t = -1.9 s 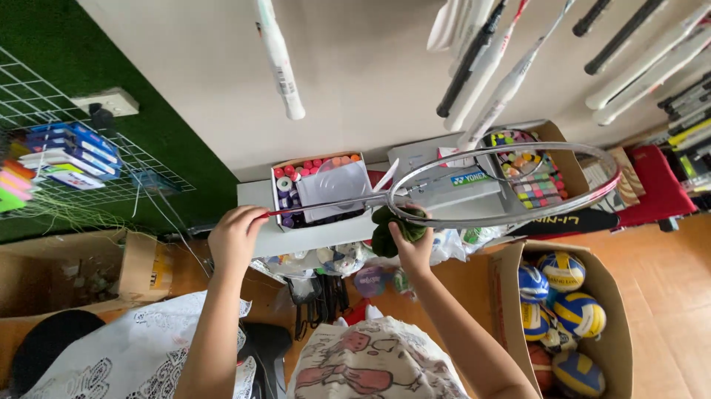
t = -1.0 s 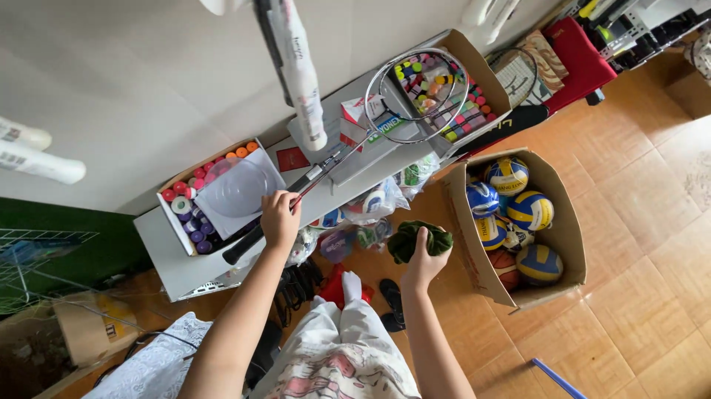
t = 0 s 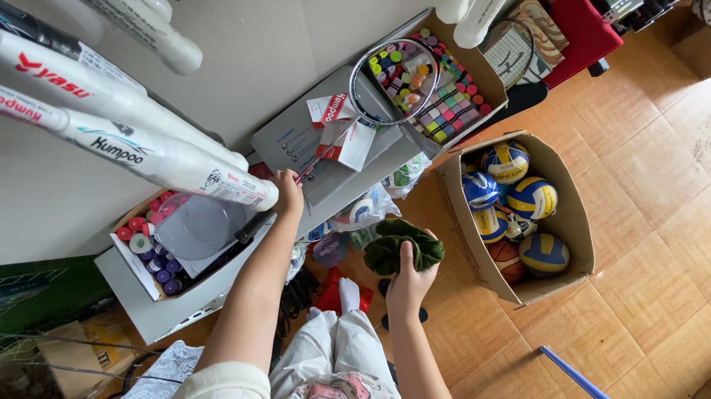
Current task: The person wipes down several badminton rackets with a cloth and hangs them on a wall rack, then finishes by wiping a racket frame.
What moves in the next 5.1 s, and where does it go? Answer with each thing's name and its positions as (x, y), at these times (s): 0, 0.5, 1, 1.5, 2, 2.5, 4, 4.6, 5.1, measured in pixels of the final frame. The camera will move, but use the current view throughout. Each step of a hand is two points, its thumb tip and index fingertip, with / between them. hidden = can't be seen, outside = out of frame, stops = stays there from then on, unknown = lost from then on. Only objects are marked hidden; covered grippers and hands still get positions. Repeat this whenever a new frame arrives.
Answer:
dark green cloth: (402, 248) (370, 235) (259, 297) outside outside outside outside outside (21, 350)
silver and red badminton racket with black handle: (336, 141) (342, 163) stops
left hand: (300, 184)/(296, 178) (284, 196)/(274, 188) outside outside unknown
right hand: (409, 243)/(424, 232) (375, 233)/(397, 211) (255, 300)/(296, 261) outside outside outside outside outside (25, 349)/outside

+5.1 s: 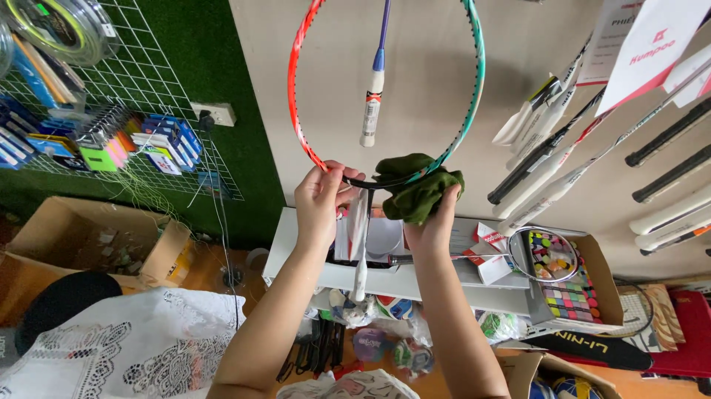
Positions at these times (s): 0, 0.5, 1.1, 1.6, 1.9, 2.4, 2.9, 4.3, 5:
dark green cloth: (420, 187) (451, 171) (474, 114) (399, 131) (343, 193) (335, 184) (403, 107) (394, 200) (491, 131)
orange and teal badminton racket with white handle: (368, 199) (364, 219) (341, 247) (343, 251) (351, 250) (350, 251) (341, 242) (351, 226) (344, 217)
left hand: (337, 170)/(345, 169) (336, 185)/(343, 188) (332, 215)/(340, 212) (343, 223)/(348, 219) (348, 232)/(349, 223) (337, 217)/(342, 209) (333, 214)/(343, 209) (358, 223)/(354, 220) (335, 223)/(331, 213)
right hand: (448, 187)/(427, 169) (450, 157)/(477, 141) (450, 116)/(488, 67) (390, 136)/(376, 115) (327, 216)/(309, 211) (321, 204)/(296, 205) (390, 117)/(375, 93) (379, 216)/(366, 209) (476, 136)/(493, 99)

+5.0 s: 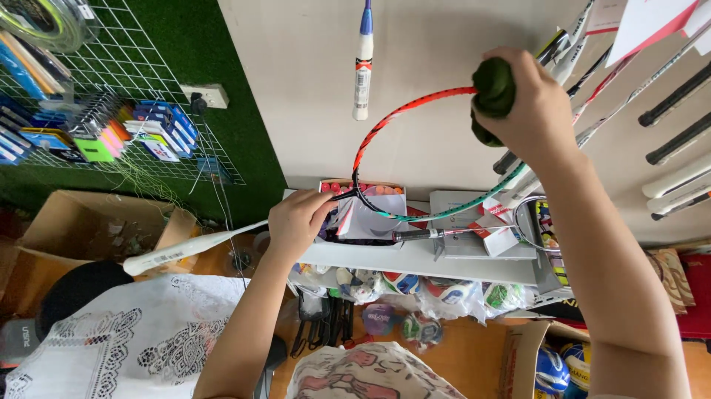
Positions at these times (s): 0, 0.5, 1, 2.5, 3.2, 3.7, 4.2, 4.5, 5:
dark green cloth: (493, 98) (462, 141) (431, 145) (498, 191) (528, 302) (579, 367) (521, 315) (508, 321) (520, 316)
orange and teal badminton racket with white handle: (342, 196) (321, 185) (323, 195) (357, 193) (419, 247) (497, 288) (512, 236) (503, 222) (489, 219)
left hand: (334, 203)/(329, 193) (322, 192)/(321, 189) (343, 185)/(339, 198) (372, 192)/(381, 197) (423, 258)/(434, 243) (474, 289)/(479, 283) (495, 236)/(499, 232) (490, 223)/(493, 220) (478, 220)/(481, 217)
right hand: (477, 104)/(494, 62) (459, 132)/(475, 115) (417, 145)/(454, 101) (500, 195)/(511, 142) (509, 310)/(534, 278) (582, 361)/(601, 348) (538, 315)/(547, 314) (522, 317)/(526, 316) (533, 315)/(539, 311)

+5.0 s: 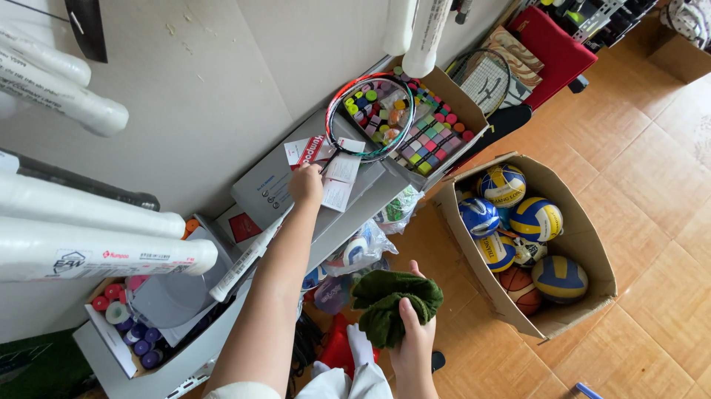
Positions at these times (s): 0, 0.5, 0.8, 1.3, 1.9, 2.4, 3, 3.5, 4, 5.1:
dark green cloth: (396, 304) (372, 293) (323, 326) outside outside outside outside outside outside outside
orange and teal badminton racket with white handle: (329, 162) (320, 194) stops
left hand: (318, 175)/(319, 169) (309, 224)/(303, 199) outside outside unknown
right hand: (403, 297)/(415, 266) (382, 299)/(397, 260) (361, 375)/(350, 286) outside outside outside outside outside outside outside

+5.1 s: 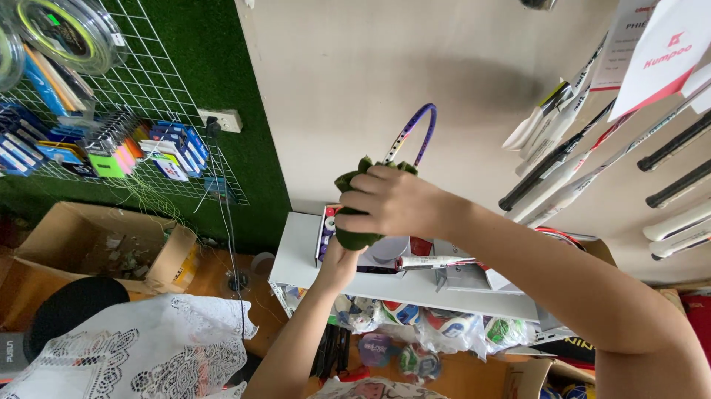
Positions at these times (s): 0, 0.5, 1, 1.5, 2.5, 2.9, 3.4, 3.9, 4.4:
dark green cloth: (369, 203) (447, 135) (439, 149) (414, 170) (403, 210) (401, 224) (396, 211) (395, 241) (365, 244)
purple and white badminton racket: (353, 235) (337, 247) (375, 229) (393, 211) (397, 205) (385, 188) (395, 205) (369, 191) (382, 176)
left hand: (361, 237)/(365, 244) (315, 249)/(330, 253) (322, 178)/(342, 164) (353, 104)/(371, 118) (290, 78)/(319, 82) (235, 57)/(268, 57) (279, 91)/(307, 93) (210, 95)/(260, 79) (357, 287)/(354, 277)
right hand: (368, 216)/(347, 212) (439, 133)/(453, 106) (435, 138)/(451, 127) (385, 189)/(429, 150) (398, 210)/(410, 179) (390, 226)/(403, 195) (383, 210)/(399, 184) (385, 237)/(397, 215) (360, 231)/(374, 223)

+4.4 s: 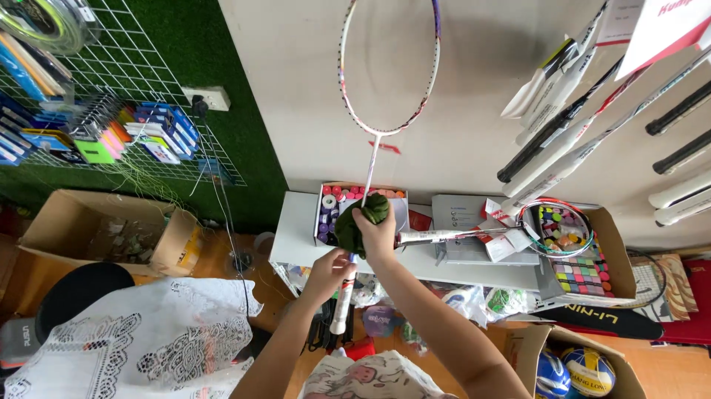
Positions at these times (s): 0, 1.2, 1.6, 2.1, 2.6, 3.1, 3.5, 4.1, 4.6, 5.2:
dark green cloth: (361, 224) (501, 276) (575, 324) (585, 362) (583, 361) outside outside (653, 335) (560, 216) (501, 135)
purple and white badminton racket: (374, 153) (412, 224) (488, 223) (508, 217) (507, 220) (500, 230) (500, 230) (500, 230) (500, 230) hidden
left hand: (355, 267)/(353, 258) (335, 243)/(337, 232) (422, 235)/(423, 225) (455, 227)/(454, 218) (453, 230)/(454, 221) (589, 298)/(612, 275) (594, 308)/(621, 283) (547, 231)/(572, 194) (412, 157)/(403, 105) (349, 88)/(319, 7)
right hand: (355, 211)/(369, 202) (497, 263)/(517, 267) (579, 312)/(597, 322) (592, 353)/(604, 364) (592, 355)/(602, 365) outside outside (651, 325)/outside (554, 205)/(612, 188) (482, 130)/(551, 80)

